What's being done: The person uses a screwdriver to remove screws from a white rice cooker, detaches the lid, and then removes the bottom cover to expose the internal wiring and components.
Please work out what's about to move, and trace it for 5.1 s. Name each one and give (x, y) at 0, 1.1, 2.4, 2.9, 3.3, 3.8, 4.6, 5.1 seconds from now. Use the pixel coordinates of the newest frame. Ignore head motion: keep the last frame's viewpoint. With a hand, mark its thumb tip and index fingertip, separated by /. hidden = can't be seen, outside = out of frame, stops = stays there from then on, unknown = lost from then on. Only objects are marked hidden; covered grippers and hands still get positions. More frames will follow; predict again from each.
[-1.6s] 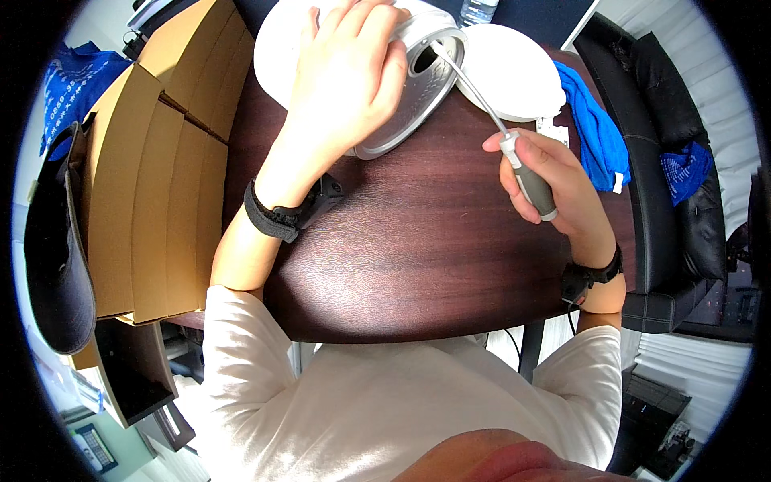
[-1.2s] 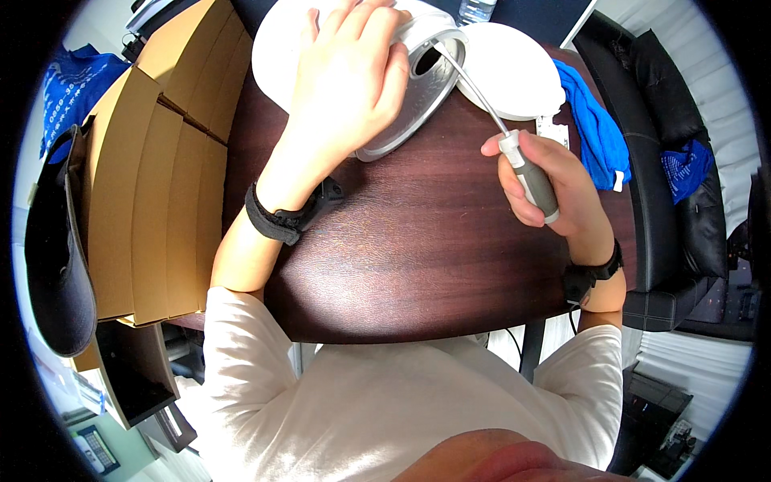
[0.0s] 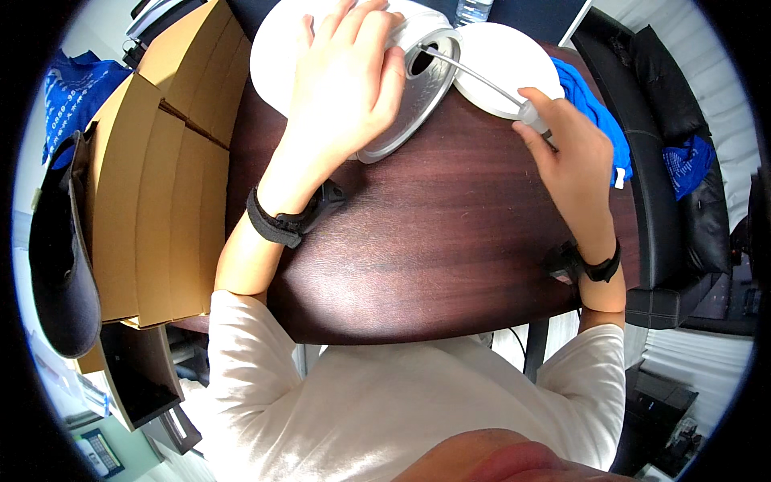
gray-handled screwdriver: (525, 112) (513, 150) (580, 232) (602, 232) (600, 230) (600, 238) (609, 217) (614, 226)
small metal screw: (424, 47) (427, 49) (547, 179) (575, 180) (573, 176) (570, 185) (596, 218) (596, 218)
right hand: (518, 130)/(524, 93) (523, 139)/(491, 158) (575, 235)/(576, 245) (596, 235)/(605, 230) (593, 235)/(603, 221) (594, 243)/(603, 228) (603, 215)/(603, 224) (599, 224)/(604, 225)

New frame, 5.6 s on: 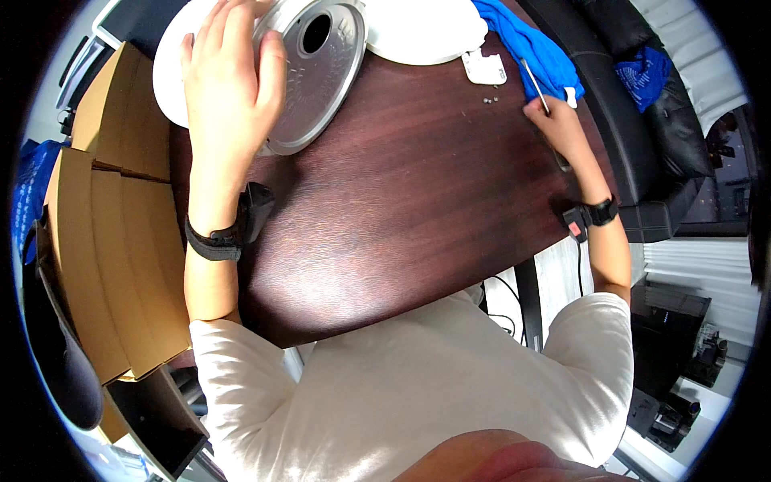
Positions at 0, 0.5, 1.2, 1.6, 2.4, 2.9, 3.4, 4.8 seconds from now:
gray-handled screwdriver: (547, 112) (539, 86) (370, 2) outside (367, 8) (364, 29) (367, 27) (365, 57)
white rice cooker body: (229, 58) (223, 62) (231, 59) (246, 51) (229, 61) stops
round metal cover plate with hole: (308, 76) (307, 74) (300, 79) (302, 74) (287, 83) (293, 83) (291, 83) (280, 81)
left hand: (275, 32)/outside (275, 30)/outside (278, 69)/outside (265, 108)/(218, 11) (249, 83)/(233, 5) (241, 70)/outside (240, 69)/outside unknown
right hand: (527, 109)/(535, 115) (514, 79)/(513, 87) (325, 20)/outside outside (337, 18)/outside (324, 34)/outside (325, 33)/(315, 3) (361, 58)/(363, 60)

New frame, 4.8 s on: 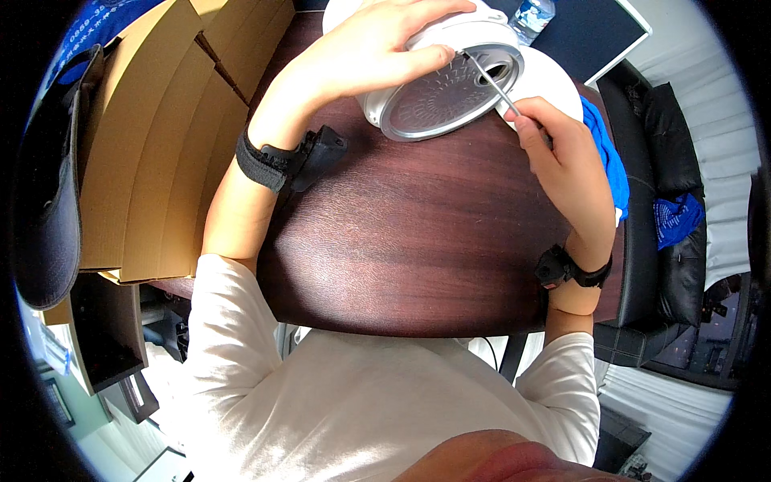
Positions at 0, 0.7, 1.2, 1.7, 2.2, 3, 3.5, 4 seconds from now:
gray-handled screwdriver: (520, 118) (518, 117) (514, 119) (513, 120) (505, 120) (510, 150) (520, 144) (558, 127)
right hand: (520, 119)/(515, 119) (517, 115)/(515, 116) (511, 121)/(512, 121) (509, 124)/(511, 121) (503, 125)/(503, 114) (520, 139)/(495, 148) (556, 174)/(518, 194) (591, 164)/(587, 155)

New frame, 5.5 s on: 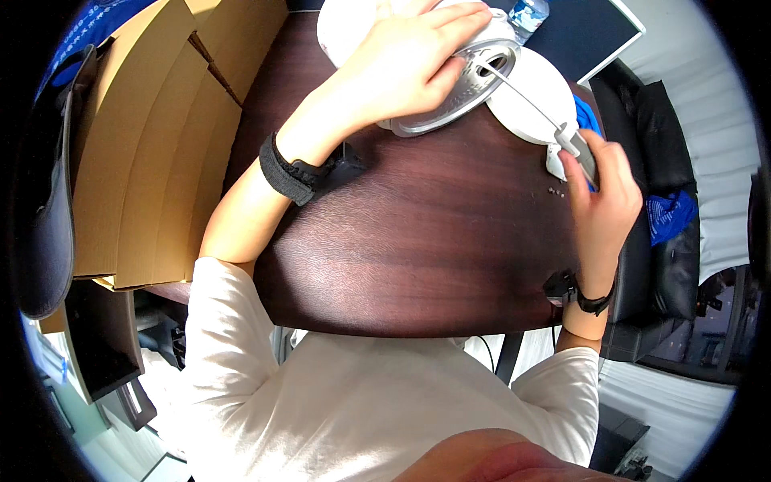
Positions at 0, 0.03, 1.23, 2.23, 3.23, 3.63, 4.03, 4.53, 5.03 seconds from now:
gray-handled screwdriver: (563, 133) (563, 131) (531, 154) (529, 155) (561, 136) (535, 151) (556, 139) (540, 152) (533, 153)
right hand: (560, 154)/(577, 139) (562, 152)/(580, 136) (555, 161)/(522, 183) (552, 164)/(521, 185) (564, 157)/(572, 146) (561, 159)/(527, 182) (556, 161)/(571, 151) (563, 158)/(531, 181) (558, 159)/(528, 186)

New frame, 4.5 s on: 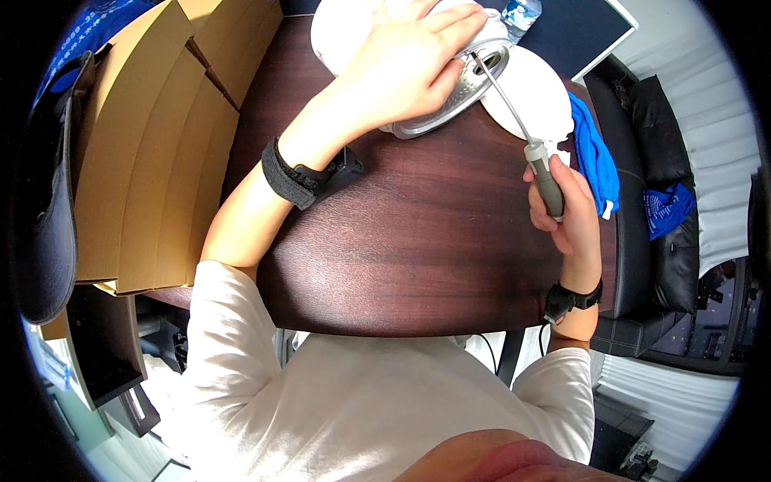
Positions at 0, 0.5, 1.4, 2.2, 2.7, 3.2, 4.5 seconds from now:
gray-handled screwdriver: (534, 148) (527, 150) (530, 151) (553, 141) (532, 155) (528, 152) (535, 124)
right hand: (557, 153)/(527, 178) (552, 155)/(523, 182) (555, 157)/(524, 182) (550, 160)/(571, 151) (554, 162)/(523, 180) (550, 160)/(519, 179) (512, 107)/(508, 111)

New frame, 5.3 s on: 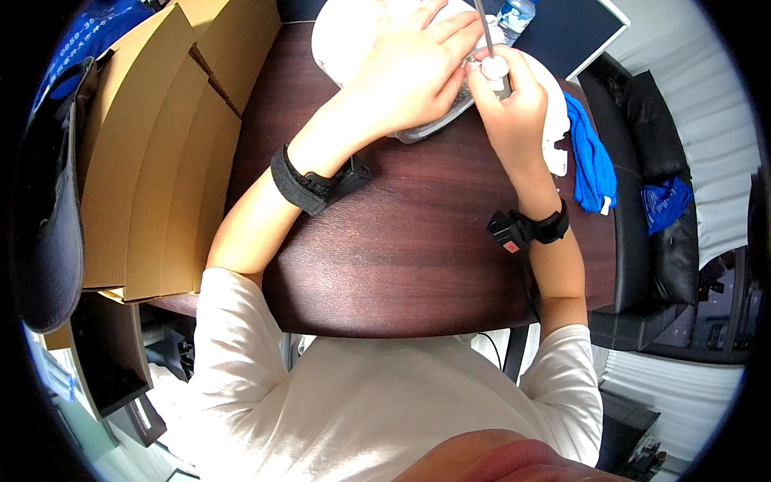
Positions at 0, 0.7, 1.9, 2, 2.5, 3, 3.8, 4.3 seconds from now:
gray-handled screwdriver: (494, 65) (580, 170) (584, 171) (584, 171) (564, 170) (533, 184) (541, 185) (591, 133)
white rice cooker body: (398, 43) (398, 43) (398, 43) (398, 43) (398, 43) (398, 43) (398, 43) (411, 52)
round metal cover plate with hole: (454, 102) (468, 95) (537, 165) (530, 167) (458, 205) (465, 207) (497, 197) (552, 104)
left hand: (461, 64)/(489, 23) (448, 66)/(478, 40) (487, 145)/(535, 142) (498, 169)/(533, 165) (455, 260)/(474, 247) (433, 212)/(448, 183) (445, 244)/(466, 166) (431, 77)/(441, 29)
right hand: (473, 68)/(483, 59) (566, 166)/(567, 173) (573, 165)/(571, 173) (572, 164)/(570, 172) (553, 171)/(554, 178) (523, 187)/(529, 191) (532, 183)/(524, 188) (582, 117)/(577, 122)

